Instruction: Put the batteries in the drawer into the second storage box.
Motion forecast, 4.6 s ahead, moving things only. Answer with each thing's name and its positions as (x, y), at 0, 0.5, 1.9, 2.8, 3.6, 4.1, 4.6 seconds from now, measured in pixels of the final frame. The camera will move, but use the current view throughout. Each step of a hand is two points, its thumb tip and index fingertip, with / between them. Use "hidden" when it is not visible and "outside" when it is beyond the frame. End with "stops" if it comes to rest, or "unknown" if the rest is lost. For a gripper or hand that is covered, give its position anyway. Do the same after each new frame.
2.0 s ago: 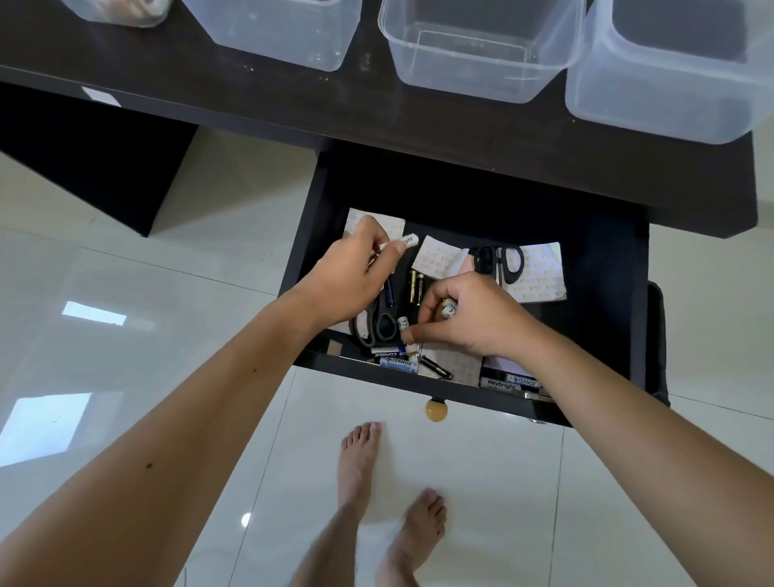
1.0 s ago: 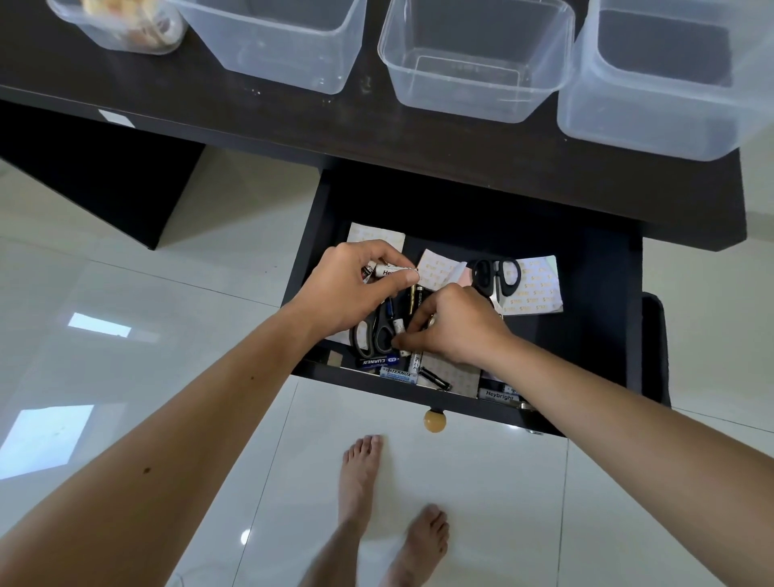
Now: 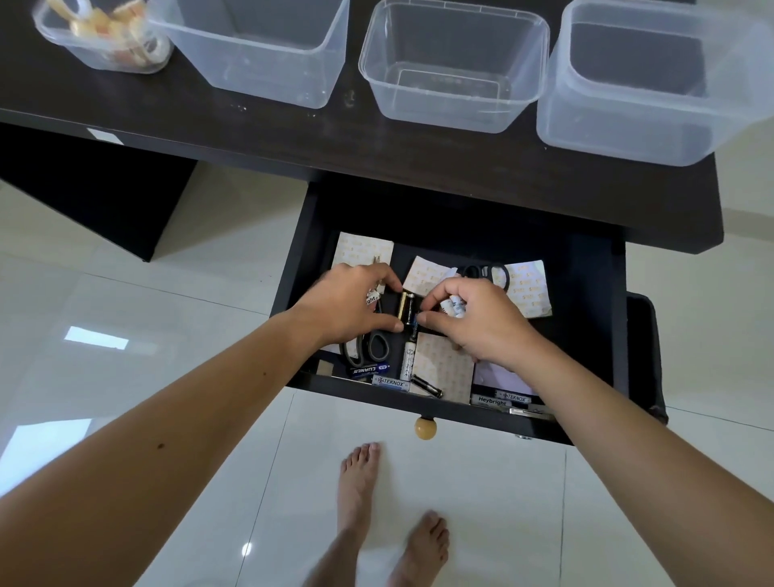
bunch of mixed batteries: (375, 295) (384, 300) (397, 298) (355, 285) (366, 297) (386, 299) (370, 283)
bunch of white batteries: (453, 306) (449, 310) (478, 313) (430, 334) (447, 316) (448, 310) (453, 299)
left hand: (403, 326)/(399, 285) (402, 322)/(396, 292) (426, 314)/(402, 299) (375, 284)/(397, 263) (385, 307)/(366, 293) (398, 310)/(377, 292) (406, 303)/(399, 292)
right hand: (418, 315)/(423, 309) (409, 329)/(417, 311) (439, 330)/(452, 328) (405, 371)/(410, 344) (420, 335)/(429, 320) (424, 328)/(424, 313) (427, 319)/(436, 303)

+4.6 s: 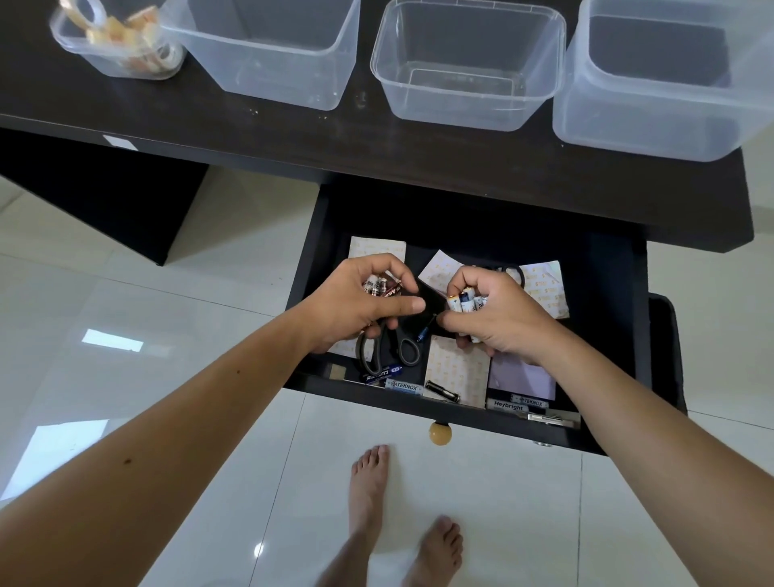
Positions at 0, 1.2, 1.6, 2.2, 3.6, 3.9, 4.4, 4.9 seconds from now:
bunch of mixed batteries: (382, 286) (434, 355) (436, 363) (404, 332) (389, 352) (398, 356) (391, 336) (359, 285)
bunch of white batteries: (467, 301) (534, 319) (544, 314) (521, 363) (527, 349) (522, 354) (510, 352) (414, 341)
left hand: (419, 306)/(411, 294) (447, 395)/(458, 372) (450, 382)/(455, 378) (428, 345)/(458, 338) (399, 383)/(413, 374) (413, 385)/(410, 383) (412, 327)/(408, 345) (378, 292)/(395, 279)
right hand: (440, 321)/(450, 305) (501, 312)/(482, 301) (486, 320)/(508, 320) (490, 396)/(489, 389) (491, 351)/(475, 344) (485, 354)/(473, 353) (481, 381)/(486, 358) (388, 375)/(381, 352)

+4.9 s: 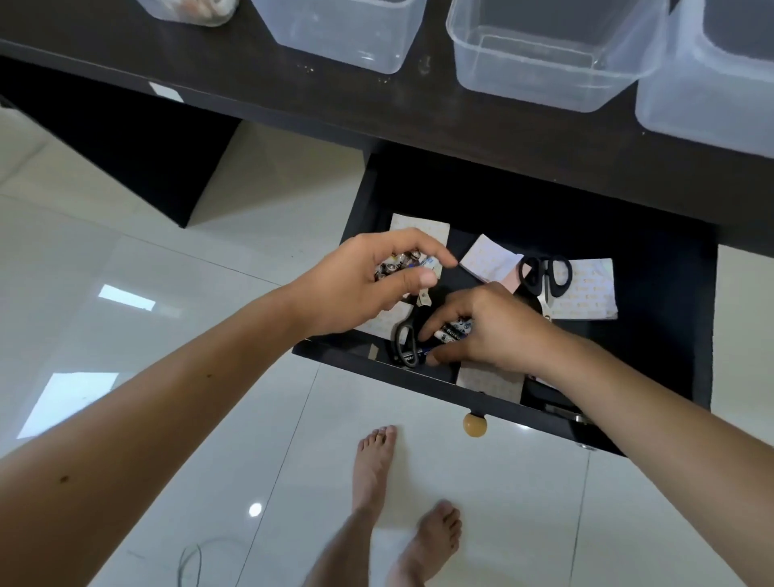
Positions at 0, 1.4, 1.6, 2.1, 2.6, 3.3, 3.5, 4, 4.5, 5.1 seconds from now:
bunch of mixed batteries: (408, 266) (462, 299) (464, 286) (466, 277) (456, 273) (305, 22) outside outside outside (315, 4)
bunch of white batteries: (453, 329) (570, 379) (564, 384) (567, 381) (573, 322) (464, 27) outside outside outside (367, 16)
left hand: (427, 275)/(446, 264) (504, 328)/(503, 317) (506, 311)/(510, 302) (514, 303)/(518, 293) (507, 261)/(520, 260) outside outside outside outside outside
right hand: (423, 361)/(418, 338) (574, 408)/(561, 402) (564, 405)/(546, 398) (555, 405)/(555, 409) (547, 323)/(536, 310) outside outside outside outside outside

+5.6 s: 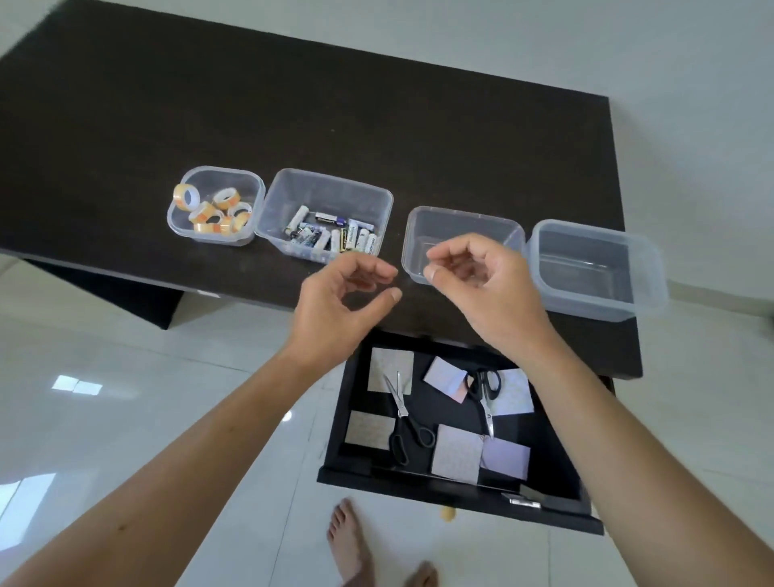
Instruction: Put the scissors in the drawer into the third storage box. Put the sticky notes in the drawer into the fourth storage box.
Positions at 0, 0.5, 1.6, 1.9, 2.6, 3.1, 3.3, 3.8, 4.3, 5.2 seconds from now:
large black-handled scissors: (404, 418) (404, 418) (421, 423) (420, 429) (432, 357) (452, 242) (462, 251) (469, 269) stops
small black-handled scissors: (485, 396) (485, 396) (487, 392) (492, 397) (498, 358) (522, 238) (533, 228) (465, 239) (462, 256) (462, 256)
left hand: (395, 294)/(390, 277) (420, 419)/(433, 400) (427, 422)/(426, 410) (427, 424)/(420, 413) (421, 373)/(420, 369) (455, 258)/(448, 248) (467, 258)/(460, 232) (444, 265)/(438, 240) (445, 346)/(443, 321) (452, 460)/(464, 425)
right hand: (432, 271)/(430, 262) (487, 407)/(491, 403) (518, 420)/(513, 421) (525, 425)/(521, 426) (549, 377)/(539, 376) (582, 248)/(570, 246) (588, 237)/(578, 234) (504, 224)/(495, 227) (518, 277)/(512, 272) (495, 422)/(495, 409)

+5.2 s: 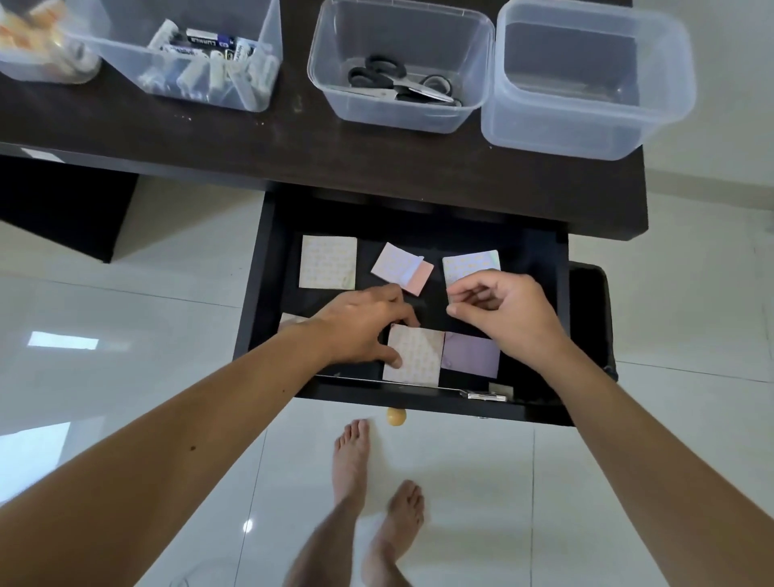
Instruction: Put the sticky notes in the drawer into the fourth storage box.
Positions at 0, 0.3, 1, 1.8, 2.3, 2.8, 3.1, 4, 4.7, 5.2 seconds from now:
square peach patterned sticky note pad: (414, 355) (400, 351) (389, 319) (383, 288) (378, 282) (319, 297) (244, 310) (243, 308) (245, 319) (279, 301)
square white patterned sticky note pad: (472, 269) (472, 278) (460, 292) (467, 261) (413, 287) (332, 299) (255, 310) (252, 307) (251, 315) (283, 297)
square cream patterned sticky note pad: (328, 261) (328, 261) (328, 261) (328, 261) (328, 261) (328, 261) (328, 262) (329, 262) (256, 301) (285, 285)
left hand: (401, 360)/(417, 321) (391, 355)/(401, 325) (385, 314)/(396, 290) (382, 291)/(389, 258) (390, 301)/(397, 245) (322, 317)/(323, 264) (244, 329)/(241, 280) (242, 326)/(236, 277) (246, 358)/(231, 248) (282, 337)/(264, 253)
right hand: (451, 310)/(450, 294) (465, 301)/(474, 268) (448, 318)/(483, 268) (476, 275)/(474, 269) (420, 296)/(423, 270) (389, 277)/(379, 260) (332, 275)/(345, 231) (356, 264)/(350, 239) (279, 285)/(265, 257) (331, 268)/(321, 248)

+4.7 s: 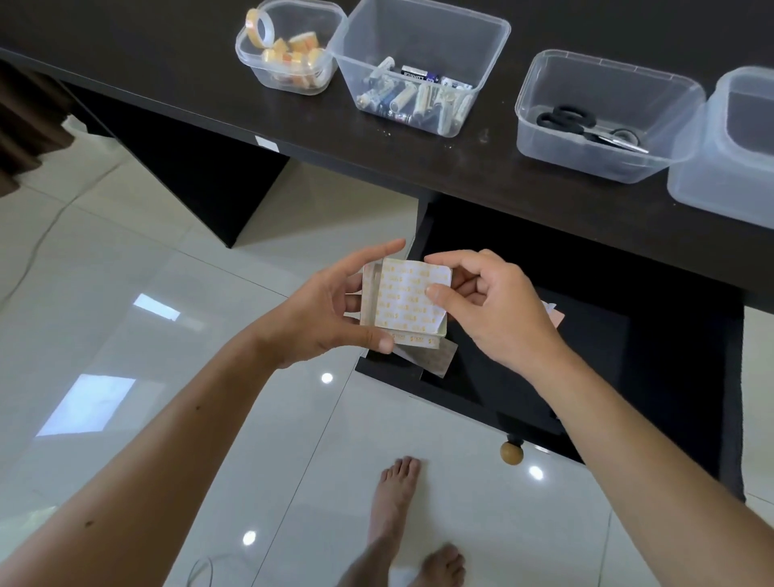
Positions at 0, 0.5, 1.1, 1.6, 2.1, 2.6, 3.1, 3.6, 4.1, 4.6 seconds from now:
square peach patterned sticky note pad: (398, 311) (430, 303) (453, 276) (450, 280) (449, 284) (448, 279) (453, 272) (452, 272) (452, 278) (503, 298)
square white patterned sticky note pad: (408, 307) (439, 299) (460, 273) (457, 278) (455, 276) (452, 276) (457, 267) (454, 267) (457, 273) (507, 293)
square cream patterned sticky note pad: (412, 297) (444, 288) (467, 262) (462, 266) (458, 264) (452, 263) (455, 255) (453, 255) (457, 264) (511, 285)
small pink sticky note pad: (551, 315) (543, 317) (537, 319) (562, 265) (467, 243) (458, 235) (456, 231) (454, 230) (445, 232) (521, 257)
small lilac patterned sticky note pad: (429, 356) (429, 356) (429, 356) (429, 356) (429, 356) (429, 356) (429, 356) (425, 356) (502, 241) (514, 257)
left hand: (390, 347)/(399, 246) (422, 337)/(428, 256) (445, 313)/(451, 232) (440, 317)/(448, 237) (446, 301)/(446, 225) (441, 276)/(437, 223) (448, 268)/(445, 218) (444, 270)/(440, 219) (452, 271)/(449, 216) (495, 290)/(503, 215)
right hand: (431, 288)/(427, 260) (487, 284)/(481, 263) (525, 333)/(539, 311) (580, 279)/(582, 251) (481, 259)/(484, 237) (487, 245)/(495, 222) (434, 364)/(440, 331) (437, 364)/(443, 348) (537, 245)/(529, 223) (551, 252)/(547, 235)

